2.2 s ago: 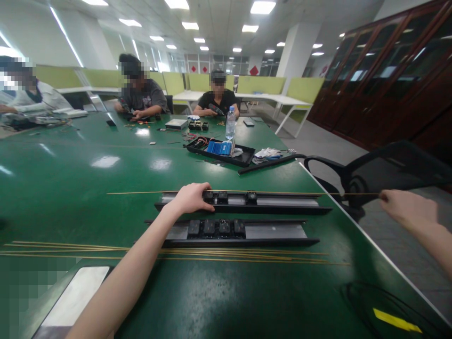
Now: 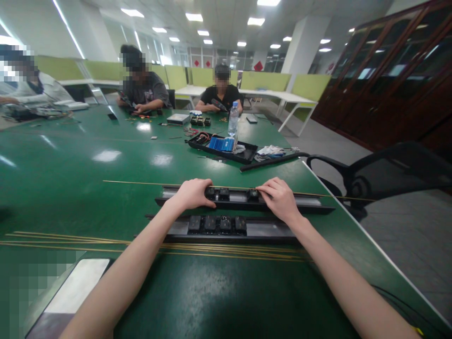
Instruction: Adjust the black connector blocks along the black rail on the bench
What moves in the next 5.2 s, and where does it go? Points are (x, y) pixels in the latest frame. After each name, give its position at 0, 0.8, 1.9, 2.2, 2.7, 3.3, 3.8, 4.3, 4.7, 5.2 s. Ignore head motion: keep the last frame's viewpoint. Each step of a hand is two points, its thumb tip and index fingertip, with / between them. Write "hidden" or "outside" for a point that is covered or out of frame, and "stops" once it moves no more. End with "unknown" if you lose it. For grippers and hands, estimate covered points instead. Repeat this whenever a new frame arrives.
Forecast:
right hand: (261, 190)/(256, 192) (262, 191)/(255, 191) (265, 190)/(266, 192) (272, 190)/(273, 193) (287, 191)/(288, 194) (305, 192)/(307, 194) (320, 194)/(321, 195) unknown

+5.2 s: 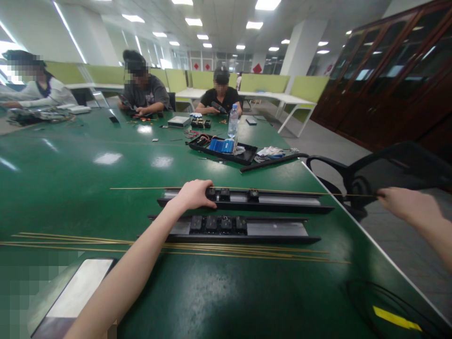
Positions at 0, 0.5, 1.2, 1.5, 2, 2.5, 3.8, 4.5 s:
right hand: (376, 194)/(381, 201) (383, 193)/(388, 197) (269, 193)/(263, 192) (263, 190)/(261, 192) (261, 191)/(259, 192) (262, 191)/(259, 192) (290, 191)/(289, 195) (307, 192)/(307, 195)

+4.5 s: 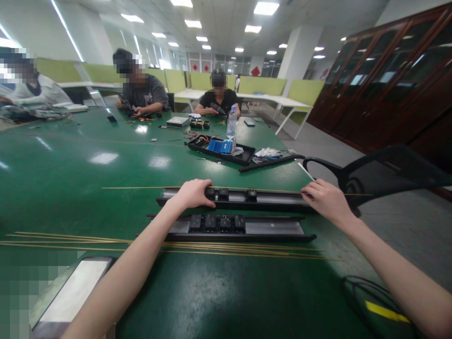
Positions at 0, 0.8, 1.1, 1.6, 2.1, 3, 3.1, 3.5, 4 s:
right hand: (303, 192)/(303, 195) (330, 194)/(330, 196) (343, 193)/(343, 195) (364, 196)/(362, 199) (387, 193)/(387, 194) (260, 191)/(255, 191) stops

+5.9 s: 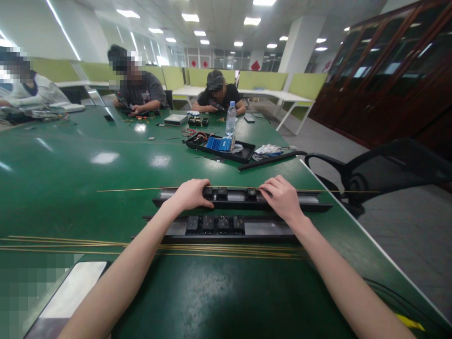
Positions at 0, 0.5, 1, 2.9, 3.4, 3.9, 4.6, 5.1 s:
right hand: (263, 188)/(259, 190) (271, 189)/(269, 191) (286, 190)/(288, 191) (356, 194)/(375, 183) unknown

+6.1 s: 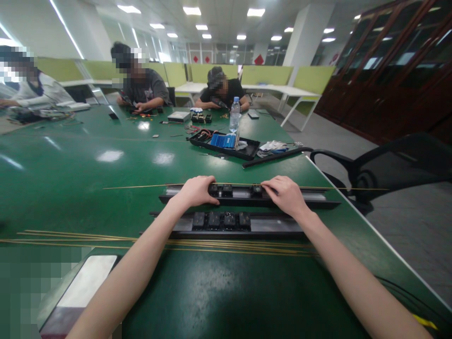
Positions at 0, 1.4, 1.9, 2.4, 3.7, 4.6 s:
right hand: (266, 186)/(261, 187) (283, 185)/(284, 188) (292, 186)/(292, 188) (302, 186)/(303, 188) (367, 176)/(373, 172) (266, 186)/(265, 187)

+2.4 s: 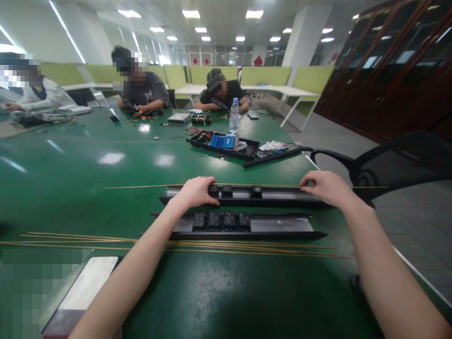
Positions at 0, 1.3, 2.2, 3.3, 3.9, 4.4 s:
right hand: (302, 186)/(302, 188) (367, 175)/(373, 171) (266, 186)/(264, 187) stops

